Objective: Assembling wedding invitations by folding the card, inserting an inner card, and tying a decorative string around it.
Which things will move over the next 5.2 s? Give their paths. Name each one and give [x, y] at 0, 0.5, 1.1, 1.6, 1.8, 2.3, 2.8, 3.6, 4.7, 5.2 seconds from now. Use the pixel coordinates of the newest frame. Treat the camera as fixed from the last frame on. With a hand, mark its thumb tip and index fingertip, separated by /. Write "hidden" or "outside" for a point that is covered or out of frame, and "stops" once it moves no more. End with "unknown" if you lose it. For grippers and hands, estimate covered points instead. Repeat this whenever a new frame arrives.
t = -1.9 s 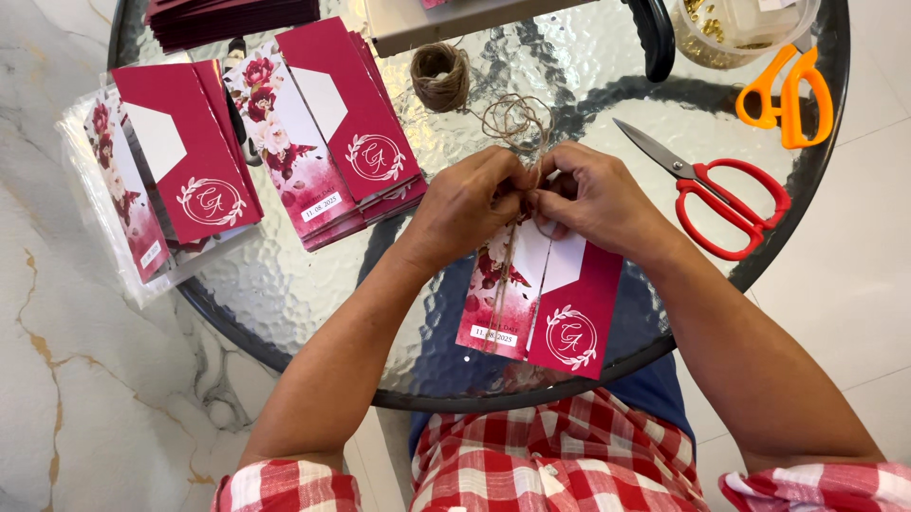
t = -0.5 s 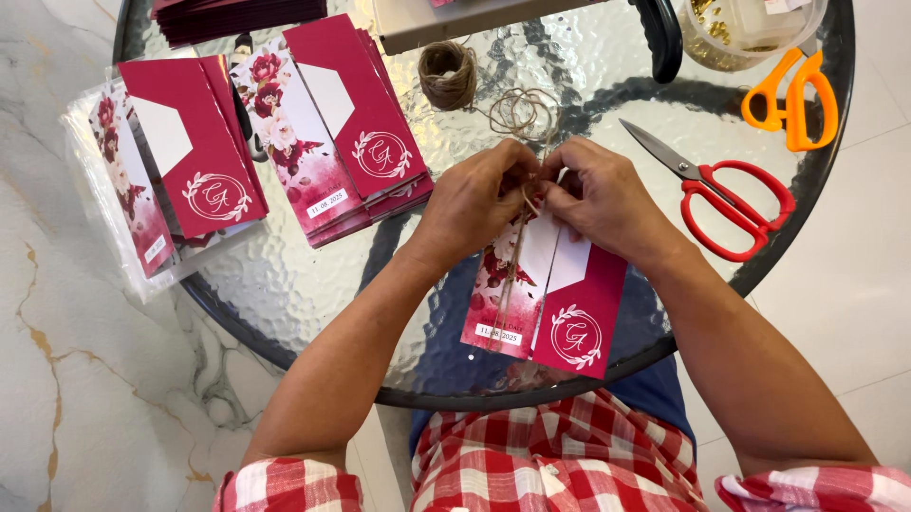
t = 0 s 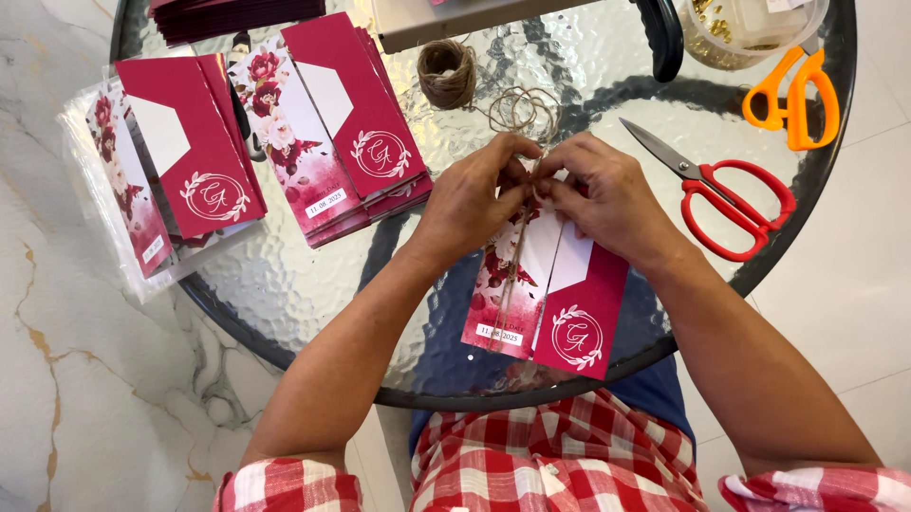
left hand: [525, 192]/[537, 155] [524, 191]/[537, 157] [525, 188]/[533, 177] [524, 193]/[535, 176] [528, 194]/[539, 173] [529, 189]/[532, 182] [524, 189]/[528, 177] [521, 189]/[525, 179] [524, 192]/[523, 182] [541, 187]/[535, 175]
right hand: [547, 176]/[542, 171] [545, 181]/[541, 176] [543, 184]/[542, 177] [549, 178]/[552, 175] [547, 178]/[550, 174] [541, 181]/[545, 178] [547, 178]/[544, 173] [552, 178]/[550, 173] [544, 191]/[545, 179] [546, 204]/[547, 196]

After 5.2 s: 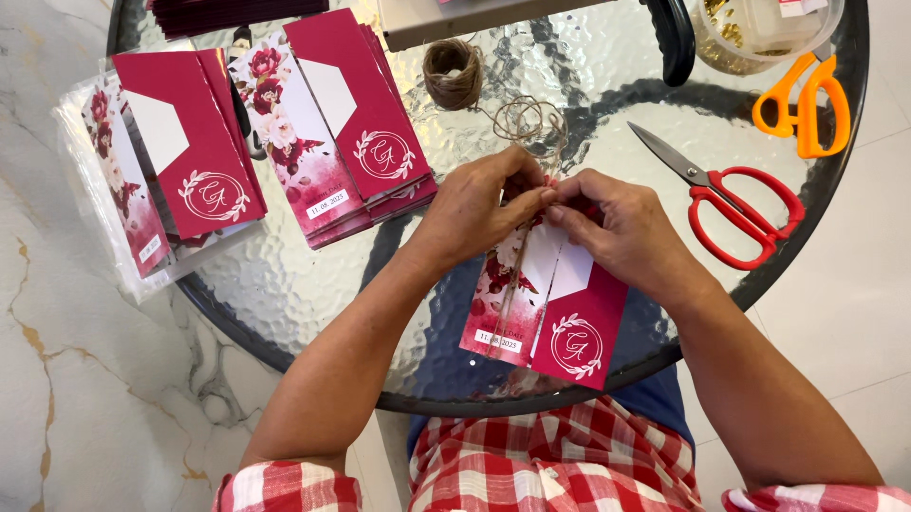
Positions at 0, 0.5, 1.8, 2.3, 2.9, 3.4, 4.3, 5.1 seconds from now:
burgundy floral wedding invitation: [551, 286] [551, 286] [559, 279] [568, 286] [551, 279] [551, 273] [561, 260] [565, 256]
jute twine string: [547, 198] [545, 205] [544, 203] [551, 212] [533, 206] [532, 199] [522, 179] [525, 177]
left hand: [547, 193]/[541, 180] [547, 182]/[547, 171] [513, 160]/[525, 138] [498, 160]/[523, 143] [457, 129]/[497, 96] [527, 187]/[519, 189] [506, 182]/[502, 193] [514, 180]/[515, 172]
right hand: [551, 210]/[552, 201] [549, 222]/[545, 216] [574, 248]/[572, 244] [594, 252]/[594, 259] [617, 209]/[608, 240] [573, 200]/[575, 195] [539, 185]/[531, 175] [531, 185]/[533, 170]

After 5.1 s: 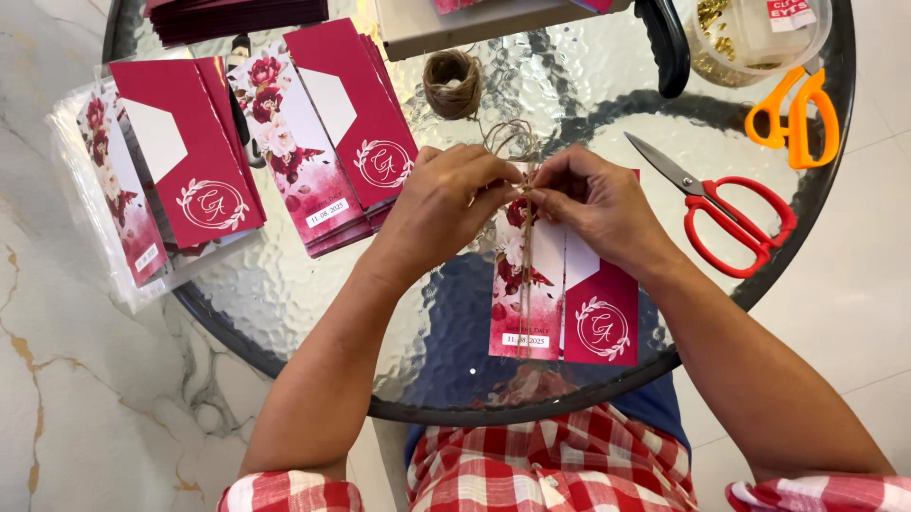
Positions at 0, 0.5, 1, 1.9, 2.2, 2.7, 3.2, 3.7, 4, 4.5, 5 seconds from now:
burgundy floral wedding invitation: [565, 267] [568, 274] [575, 271] [579, 278] stops
jute twine string: [525, 189] [523, 225] [519, 216] [525, 216] [531, 218] [533, 220] [528, 213] [530, 217] stops
left hand: [515, 192]/[516, 184] [545, 204]/[549, 190] [417, 135]/[471, 95] [522, 213]/[521, 203] [527, 220]/[532, 208] [523, 212]/[535, 210] [525, 212]/[526, 206] [518, 221]/[521, 216] stops
right hand: [531, 196]/[533, 182] [518, 216]/[525, 206] [525, 218]/[519, 211] [530, 207]/[528, 202] [537, 215]/[535, 198] [536, 220]/[539, 210] [535, 214]/[534, 207] [548, 219]/[544, 215] [540, 221]/[535, 212] [535, 215]/[532, 215] [537, 216]/[538, 219]

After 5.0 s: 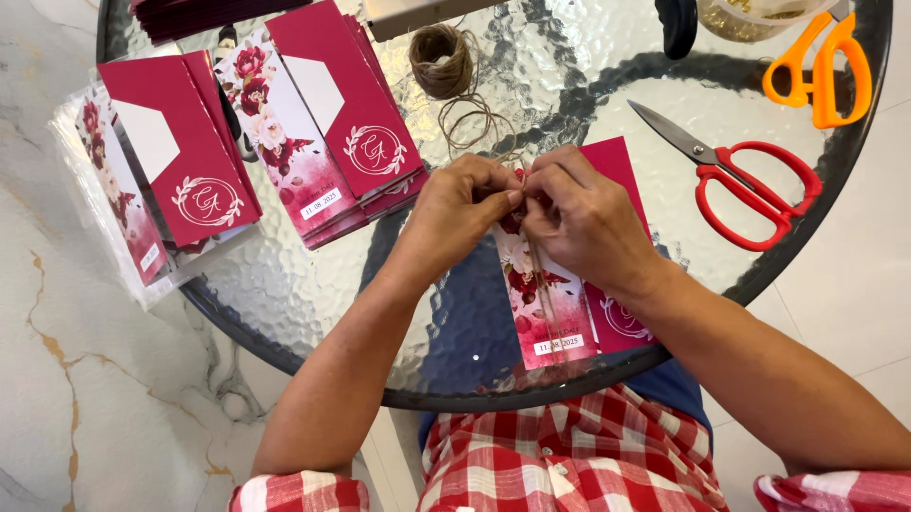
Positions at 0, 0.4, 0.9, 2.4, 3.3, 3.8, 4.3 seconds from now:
left hand: [519, 202]/[521, 194] [519, 198]/[520, 190] [520, 208]/[521, 194] [502, 201]/[500, 193] [516, 195]/[511, 186] [515, 201]/[510, 191] [518, 203]/[512, 196]
right hand: [534, 192]/[535, 196] [530, 202]/[533, 194] [532, 192]/[538, 194] [557, 200]/[557, 183] [542, 212]/[546, 204] [550, 226]/[555, 216] [542, 203]/[539, 187]

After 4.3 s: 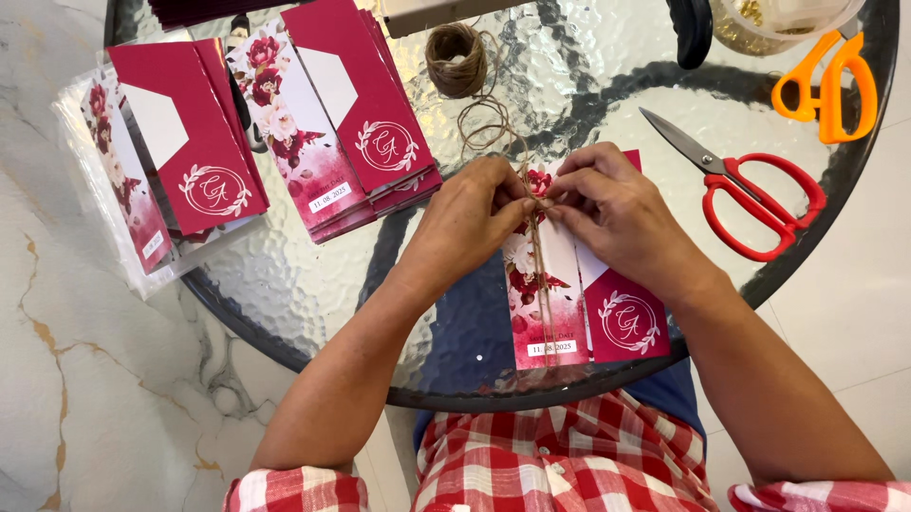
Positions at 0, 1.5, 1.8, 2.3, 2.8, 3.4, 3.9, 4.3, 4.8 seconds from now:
burgundy floral wedding invitation: [584, 260] [581, 265] [571, 266] [568, 264] [558, 251] stops
jute twine string: [537, 206] [528, 200] [520, 205] [523, 201] [504, 203] [503, 201] [503, 204] [502, 204] [497, 195]
red-handled scissors: [732, 178] [732, 178] [732, 178] [732, 178] [724, 183] [598, 274] [564, 253] [549, 238] [700, 163]
left hand: [528, 205]/[522, 198] [510, 203]/[489, 215] [515, 181]/[505, 179] [491, 181]/[502, 179] [461, 171]/[469, 163] [471, 165]/[478, 159] [474, 160]/[472, 162] [473, 160]/[474, 172] [428, 131]/[426, 98]
right hand: [552, 206]/[550, 190] [549, 177]/[568, 179] [563, 160]/[565, 165] [543, 190]/[551, 177] [735, 228]/[739, 178] [622, 280]/[560, 274] [576, 223]/[535, 265] [559, 217]/[527, 255] [694, 187]/[705, 136]

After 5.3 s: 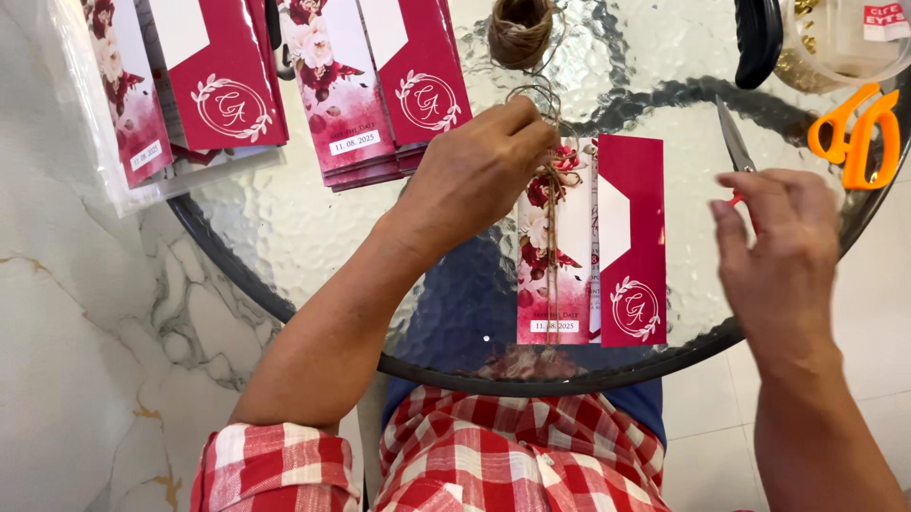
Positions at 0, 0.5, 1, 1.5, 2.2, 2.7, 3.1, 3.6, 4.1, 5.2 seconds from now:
burgundy floral wedding invitation: [592, 240] [598, 238] [596, 239] [597, 239] [599, 237] [598, 244] [773, 189] [620, 51] [561, 55] [568, 215]
jute twine string: [552, 175] [549, 165] [547, 169] [547, 169] [548, 174] [551, 177] [704, 124] [674, 12] [625, 26] [637, 227]
left hand: [544, 154]/[544, 138] [536, 164]/[535, 154] [535, 169]/[533, 161] [530, 176]/[543, 151] [534, 171]/[518, 131] [534, 187]/[536, 155] [567, 166]/[576, 120] [571, 122]/[563, 182] [511, 58]/[525, 46] [586, 165]/[567, 180]
right hand: [719, 200]/[725, 175] [575, 180]/[584, 162] [564, 161]/[574, 153] [558, 159]/[573, 158] [660, 155]/[662, 136] [706, 240]/[711, 202] [871, 246]/outside [597, 189]/[576, 147] [741, 91]/[739, 64] [683, 133]/[681, 131]

